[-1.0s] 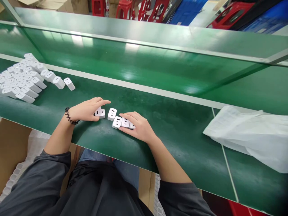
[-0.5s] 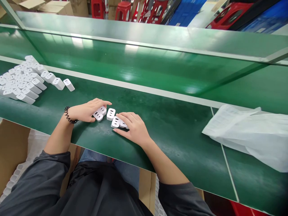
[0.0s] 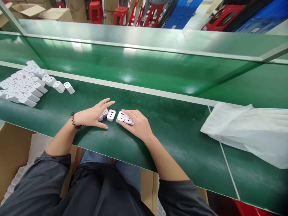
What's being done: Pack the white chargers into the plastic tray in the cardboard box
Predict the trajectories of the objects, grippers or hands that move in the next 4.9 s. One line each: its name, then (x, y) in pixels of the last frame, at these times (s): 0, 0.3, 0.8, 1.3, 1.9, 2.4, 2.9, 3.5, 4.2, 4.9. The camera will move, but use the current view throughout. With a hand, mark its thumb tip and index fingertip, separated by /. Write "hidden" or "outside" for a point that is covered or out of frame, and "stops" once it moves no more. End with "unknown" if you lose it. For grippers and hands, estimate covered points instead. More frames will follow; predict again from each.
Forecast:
white charger: (105, 112) (108, 116) (112, 118) (113, 118) (112, 118) (113, 118) (105, 116) (105, 116) (110, 119) (116, 121)
white charger: (111, 115) (113, 118) (120, 120) (120, 119) (120, 120) (119, 120) (111, 117) (113, 102) (112, 97) (112, 97)
white charger: (121, 117) (120, 118) (127, 121) (127, 121) (127, 121) (127, 122) (119, 120) (119, 120) (119, 120) (124, 122)
white charger: (128, 120) (128, 121) (135, 124) (135, 124) (135, 124) (135, 124) (131, 115) (131, 109) (130, 107) (130, 107)
left hand: (106, 127)/(113, 102) (114, 125)/(119, 108) (118, 127)/(119, 113) (119, 125)/(119, 114) (118, 127)/(120, 112) (111, 125)/(113, 110) (106, 105)/(110, 109) (109, 102)/(112, 100) (109, 125)/(115, 115) (121, 128)/(120, 116)
right hand: (120, 120)/(121, 111) (119, 122)/(119, 113) (125, 127)/(124, 116) (126, 131)/(124, 113) (125, 129)/(124, 115) (128, 127)/(126, 117) (130, 119)/(131, 111) (133, 112)/(131, 106) (124, 126)/(122, 118) (125, 126)/(123, 118)

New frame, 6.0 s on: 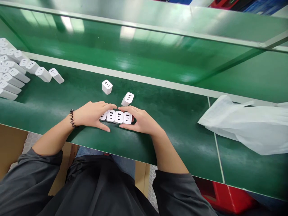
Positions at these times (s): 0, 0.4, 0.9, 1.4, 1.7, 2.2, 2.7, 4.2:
white charger: (103, 116) (103, 114) (91, 128) (76, 145) (51, 184) (20, 213) (26, 200) hidden
white charger: (111, 116) (111, 116) (94, 125) (72, 137) (41, 178) (13, 207) (21, 202) hidden
white charger: (119, 117) (119, 117) (118, 119) (70, 124) (37, 165) (10, 197) (17, 203) hidden
white charger: (127, 118) (127, 118) (125, 119) (64, 114) (25, 161) outside (10, 206) hidden
left hand: (109, 128)/(115, 108) (101, 128)/(112, 104) (125, 127)/(121, 110) (51, 123)/(83, 117) (11, 162)/(37, 162) outside/(20, 179) outside (12, 180)/outside
right hand: (120, 126)/(118, 110) (120, 126)/(118, 111) (118, 127)/(117, 105) (113, 129)/(111, 107) (83, 165)/(66, 160) (15, 208)/outside (25, 199)/(13, 207) (88, 155)/(82, 154)

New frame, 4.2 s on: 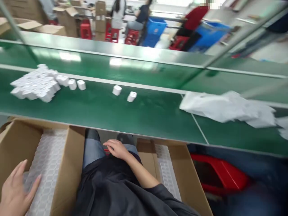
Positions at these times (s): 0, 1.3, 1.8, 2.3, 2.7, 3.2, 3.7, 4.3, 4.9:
white charger: hidden hidden hidden (216, 159) (175, 110) (144, 103) (122, 98) stops
white charger: hidden hidden hidden (201, 170) (162, 118) hidden hidden hidden hidden
white charger: hidden hidden hidden (214, 179) (175, 121) (135, 103) (133, 106) (130, 109) (130, 110)
white charger: hidden hidden hidden (224, 191) (185, 126) (141, 103) (134, 109) (136, 107) (139, 108)
white charger: hidden hidden hidden (239, 205) (201, 131) (151, 102) (141, 108) (142, 106) (150, 103)
white charger: hidden hidden hidden outside (218, 179) (177, 138) (147, 107) (150, 105) hidden

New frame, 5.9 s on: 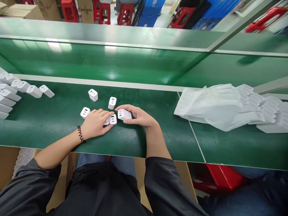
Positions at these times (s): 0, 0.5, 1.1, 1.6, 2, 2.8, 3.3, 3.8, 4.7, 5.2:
white charger: (85, 112) (85, 112) (85, 112) (85, 112) (85, 112) (85, 114) (76, 120) (78, 123) (83, 121) (83, 122)
white charger: hidden hidden (95, 120) (95, 120) (95, 120) (93, 119) (87, 122) (89, 121) stops
white charger: (106, 121) (106, 121) (99, 121) stops
white charger: (113, 119) (113, 119) (106, 121) stops
white charger: (124, 115) (122, 116) (124, 118) (112, 121) stops
left hand: (112, 124)/(113, 114) (112, 125)/(113, 114) (102, 106)/(104, 106) (94, 102)/(99, 104) (91, 107)/(96, 106) (94, 126)/(92, 114) (84, 126)/(93, 119) (87, 128)/(87, 110) (90, 126)/(90, 116) (88, 128)/(88, 115)
right hand: (123, 121)/(117, 110) (124, 122)/(118, 111) (121, 124)/(119, 115) (119, 123)/(116, 116) (119, 129)/(116, 117) (118, 125)/(114, 115) (119, 122)/(114, 114) (119, 125)/(114, 115) (117, 128)/(113, 118) (115, 127)/(113, 118)

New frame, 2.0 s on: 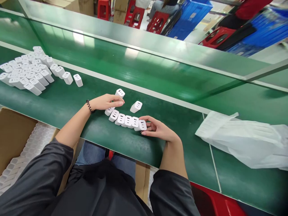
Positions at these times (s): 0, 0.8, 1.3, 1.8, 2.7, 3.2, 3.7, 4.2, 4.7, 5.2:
white charger: (109, 111) (112, 111) (103, 113) (103, 116) (106, 115) (106, 116) (104, 112) (105, 101) stops
white charger: (142, 125) (143, 125) (143, 126) (142, 126) (144, 124) (143, 124) (144, 122) stops
left hand: (122, 104)/(122, 104) (117, 122)/(117, 111) (108, 120)/(117, 115) (111, 122)/(113, 106) (113, 122)/(114, 112) (111, 123)/(112, 111) (109, 117)/(108, 108) (113, 108)/(113, 94) (126, 128)/(126, 114) (125, 126)/(126, 114)
right hand: (142, 132)/(138, 120) (142, 128)/(136, 118) (143, 126)/(137, 117) (143, 128)/(136, 117) (139, 131)/(135, 120) (138, 130)/(135, 120) (140, 128)/(138, 119) (142, 127)/(139, 115) (141, 128)/(139, 115) (138, 128)/(137, 116)

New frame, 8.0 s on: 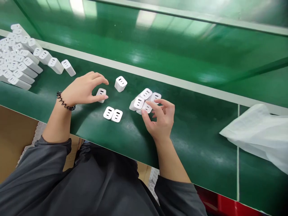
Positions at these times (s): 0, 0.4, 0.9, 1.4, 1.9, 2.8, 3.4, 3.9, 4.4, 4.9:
white charger: (101, 94) (109, 88) (112, 86) stops
white charger: (108, 113) (108, 113) (109, 113) (119, 118) stops
white charger: (117, 115) (117, 115) (118, 116) (128, 120) (134, 118) (132, 119) (130, 119) stops
left hand: (108, 97)/(107, 86) (108, 96)/(112, 84) (108, 121)/(114, 107) (119, 125)/(124, 115) (119, 123)/(122, 115) (119, 124)/(121, 116) (119, 124)/(122, 116) (118, 125)/(122, 115) (118, 124)/(121, 114) (118, 122)/(122, 113)
right hand: (143, 110)/(144, 102) (145, 110)/(145, 102) (120, 125)/(119, 118) (128, 124)/(128, 116) (133, 122)/(136, 116) (132, 124)/(133, 118) (130, 125)/(130, 119) stops

